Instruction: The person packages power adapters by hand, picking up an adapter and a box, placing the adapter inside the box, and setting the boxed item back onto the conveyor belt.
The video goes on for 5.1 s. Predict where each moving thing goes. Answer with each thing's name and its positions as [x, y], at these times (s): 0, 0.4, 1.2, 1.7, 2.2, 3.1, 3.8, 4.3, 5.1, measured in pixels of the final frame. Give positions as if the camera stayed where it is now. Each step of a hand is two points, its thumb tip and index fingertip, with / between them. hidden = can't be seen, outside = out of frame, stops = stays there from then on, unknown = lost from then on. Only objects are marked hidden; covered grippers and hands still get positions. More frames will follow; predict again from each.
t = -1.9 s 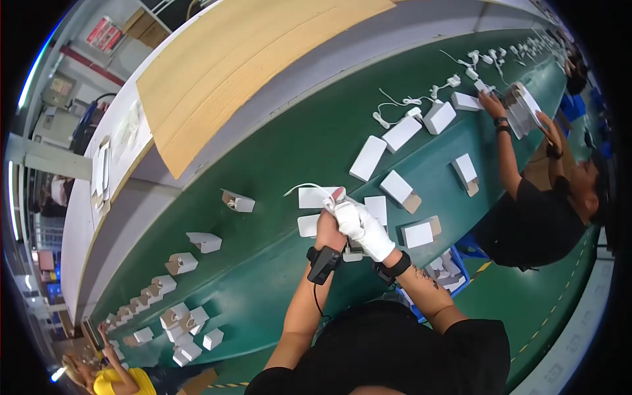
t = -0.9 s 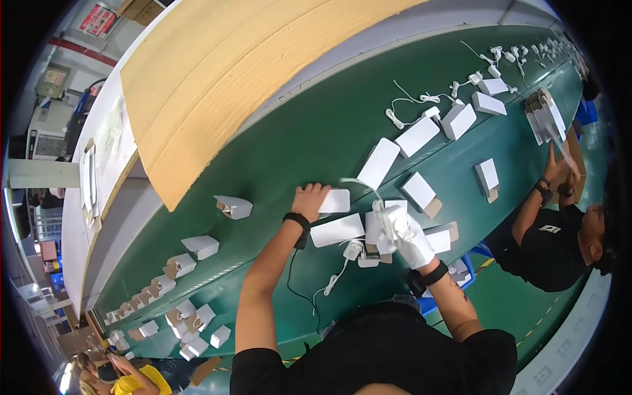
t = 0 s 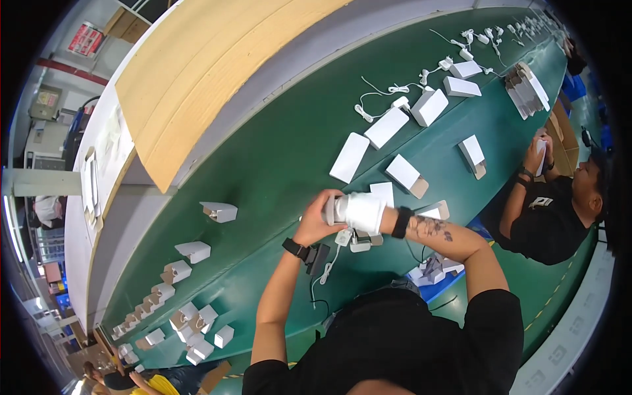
white cardboard box: [334, 209] [256, 201] [233, 225] stops
white cardboard box: [349, 158] [349, 158] [349, 158] [335, 170] [329, 205] [249, 242] stops
white power adapter with cord: [341, 208] [254, 201] [230, 222] stops
white power adapter with cord: [400, 103] [395, 109] [361, 234] [372, 197] [350, 198] [248, 243] stops
white power adapter with cord: [343, 238] [343, 238] [343, 238] [343, 238] [343, 238] [350, 229] [346, 241] [353, 241] [365, 230]
left hand: [347, 227]/[340, 194] [269, 204]/[245, 191] [327, 198]/[350, 187] [347, 181]/[324, 164] [334, 226]/[333, 186] [273, 211]/[238, 203] [306, 230]/[321, 222] [331, 237]/[341, 228] [346, 216]/[331, 199]
right hand: [343, 213]/[338, 210] [390, 108]/[399, 109] [379, 228]/[373, 213] [373, 211]/[375, 194] [362, 208]/[353, 198] [344, 222]/[356, 220] [342, 241]/[341, 225] [351, 236]/[355, 232] [362, 233]/[355, 222]

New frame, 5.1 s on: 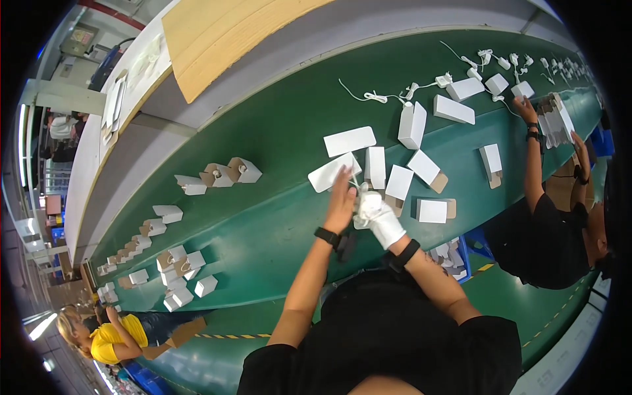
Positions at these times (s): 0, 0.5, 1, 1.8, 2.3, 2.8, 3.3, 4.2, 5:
white cardboard box: [332, 173] [318, 191] [322, 219] [318, 206] [242, 175] [192, 197] stops
white cardboard box: [350, 141] [350, 141] [350, 141] [350, 141] [350, 141] [350, 141] [350, 141] [350, 141] [307, 187]
white power adapter with cord: [366, 202] [398, 215] [378, 229] [334, 202] [250, 185] [228, 192] stops
white power adapter with cord: [408, 105] [408, 105] [408, 105] [408, 105] [408, 105] [369, 111] [367, 148] [314, 212] [317, 181]
left hand: [350, 186]/[339, 166] [322, 220]/[301, 190] [312, 235]/[314, 208] [338, 223]/[326, 196] [273, 189]/[247, 179] [266, 200]/[231, 195] [336, 153]/[355, 149] [321, 195]/[339, 178] [332, 213]/[329, 175]
right hand: [363, 206]/[358, 194] [411, 207]/[392, 205] [389, 220]/[371, 224] [340, 215]/[335, 207] [375, 166]/[379, 158] [385, 124]/[394, 119] [404, 151]/[403, 134] [339, 212]/[339, 195] [366, 188]/[350, 181]

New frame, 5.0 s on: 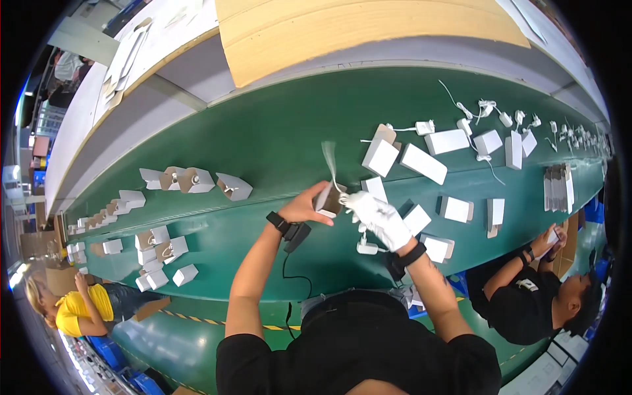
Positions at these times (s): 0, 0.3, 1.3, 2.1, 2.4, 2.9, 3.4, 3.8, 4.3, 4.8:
white cardboard box: [329, 199] [331, 211] [220, 186] stops
white cardboard box: [381, 152] [381, 152] [381, 152] [350, 148] [383, 177] [371, 238] [321, 201] [260, 154] [254, 167] [254, 167]
white power adapter with cord: [367, 248] [367, 248] [350, 245] [412, 206] [402, 198] [373, 210] [337, 196] hidden hidden hidden
white power adapter with cord: [357, 203] [343, 205] [218, 183] stops
white power adapter with cord: [425, 127] [425, 127] [425, 127] [425, 127] [425, 127] [425, 127] [425, 127] [374, 135] [393, 169] [409, 214]
left hand: [333, 223]/[336, 186] [340, 232]/[337, 195] [331, 218]/[352, 218] [334, 173]/[325, 151] [336, 189]/[347, 163] [346, 219]/[352, 186] [336, 211]/[330, 182] [286, 182]/[254, 165] [364, 221]/[365, 203] [340, 189]/[358, 188]
right hand: [373, 207]/[358, 197] [347, 214]/[346, 203] [352, 255]/[349, 242] [430, 207]/[392, 200] [407, 194]/[377, 195] [369, 219]/[358, 200] [345, 196]/[340, 188] [369, 143]/[376, 130] [383, 177]/[393, 153] [393, 194]/[383, 194]

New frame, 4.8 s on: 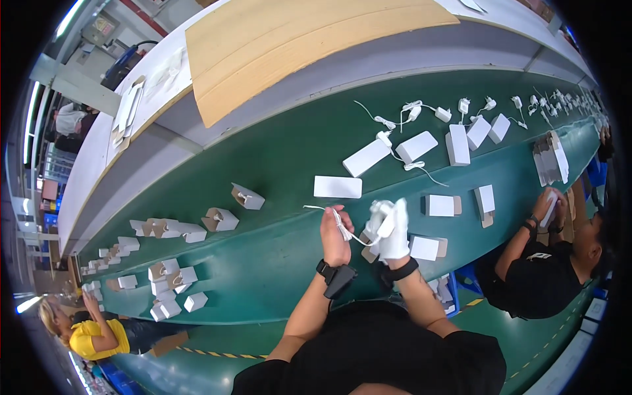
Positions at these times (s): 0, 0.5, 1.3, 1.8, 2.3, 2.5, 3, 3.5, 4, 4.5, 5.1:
white cardboard box: [338, 187] [338, 187] [332, 229] [296, 211] [236, 197] stops
white cardboard box: [366, 157] [366, 157] [366, 157] [366, 157] [366, 157] [366, 157] [366, 157] [366, 157] [306, 172] [325, 214] [288, 185]
white power adapter with cord: [383, 224] [352, 226] [347, 230] [298, 211] [235, 194] stops
white power adapter with cord: [383, 139] [383, 139] [383, 139] [383, 139] [373, 146] [374, 152] [352, 232] [348, 212] [369, 192] [344, 223] [289, 185]
left hand: [331, 210]/[349, 207] [347, 210]/[340, 194] [343, 250]/[345, 213] [319, 229]/[307, 202] [273, 217]/[239, 205] [319, 223]/[321, 211] [349, 197]/[357, 187] [350, 192]/[354, 185] [314, 204]/[310, 171] [335, 241]/[339, 200] [308, 209]/[295, 183]
right hand: [383, 207]/[374, 208] [354, 230]/[348, 225] [356, 236]/[353, 220] [348, 197]/[351, 192] [380, 154]/[383, 155] [387, 158]/[389, 154] [361, 240]/[363, 222] [353, 238]/[351, 228] [396, 215]/[371, 201] [351, 233]/[350, 213] [353, 156]/[351, 150]

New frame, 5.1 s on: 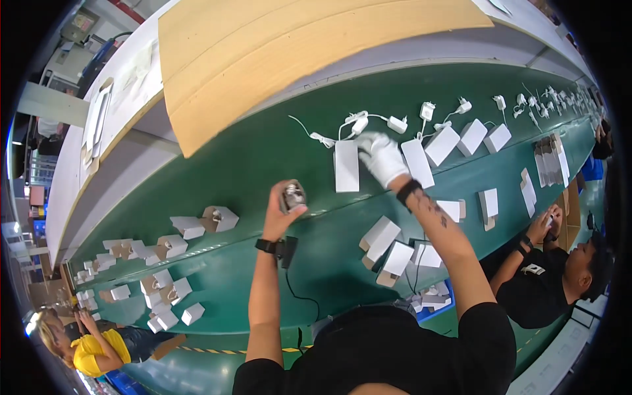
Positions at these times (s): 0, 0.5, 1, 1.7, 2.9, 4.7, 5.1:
white cardboard box: [291, 197] [205, 224] stops
white cardboard box: [347, 166] [347, 166] [347, 166] [319, 170] [298, 195] [241, 206] [241, 206]
white cardboard box: [418, 163] [418, 163] [418, 163] [418, 163] [418, 163] [360, 182] [366, 241]
white power adapter with cord: [292, 196] [203, 220] stops
white power adapter with cord: [359, 124] [368, 132] [417, 258] [382, 229] [299, 193] [239, 202] [239, 202]
white power adapter with cord: [397, 124] [397, 124] [397, 124] [397, 124] [364, 135] [429, 224] [404, 225]
left hand: [309, 213]/[294, 183] [279, 215]/[248, 202] [338, 202]/[355, 209] [331, 179]/[316, 163] [316, 209]/[296, 181] [378, 192]/[338, 183] [351, 232]/[353, 192]
right hand: [358, 154]/[355, 147] [372, 131]/[372, 116] [417, 236]/[411, 211] [386, 226]/[370, 212] [350, 161]/[354, 146] [429, 222]/[423, 209] [416, 223]/[393, 208]

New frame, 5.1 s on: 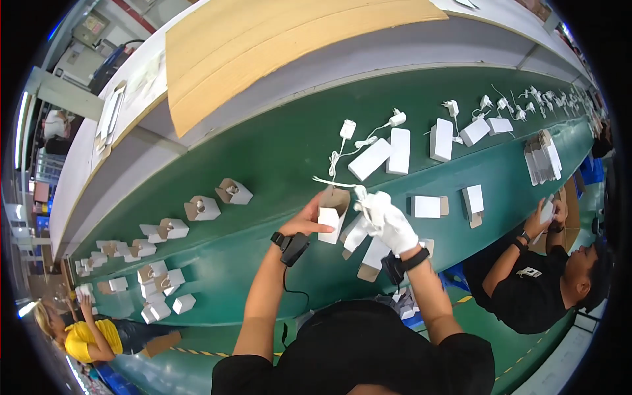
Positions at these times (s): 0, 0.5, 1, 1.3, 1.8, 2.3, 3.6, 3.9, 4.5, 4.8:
white cardboard box: [332, 215] [330, 217] [250, 187] [225, 198] stops
white cardboard box: [369, 159] [369, 159] [369, 159] [369, 159] [369, 159] [369, 159] [325, 216] [269, 201] [242, 196] [242, 196]
white power adapter with cord: [373, 207] [348, 215] [251, 188] [218, 193] stops
white power adapter with cord: [348, 129] [348, 129] [327, 136] [324, 135] [368, 210] [361, 211] [341, 204] [269, 197] [241, 191] [241, 191]
white power adapter with cord: [397, 118] [397, 118] [397, 118] [397, 118] [397, 118] [397, 118] [397, 118] [349, 130] [347, 134] [380, 212]
left hand: [330, 224]/[332, 189] [341, 237]/[335, 205] [271, 198]/[244, 182] [299, 218]/[296, 207] [340, 192]/[353, 179] [339, 197]/[336, 182] [335, 240]/[327, 204] [282, 210]/[263, 188] [296, 207]/[306, 199] [311, 183]/[328, 192]
right hand: [389, 209]/[368, 199] [351, 223]/[349, 215] [331, 133]/[340, 134] [317, 147]/[319, 140] [359, 215]/[367, 197] [350, 210]/[349, 201] [338, 219]/[333, 210] [335, 160]/[331, 148] [351, 144]/[354, 142] [366, 226]/[364, 212]

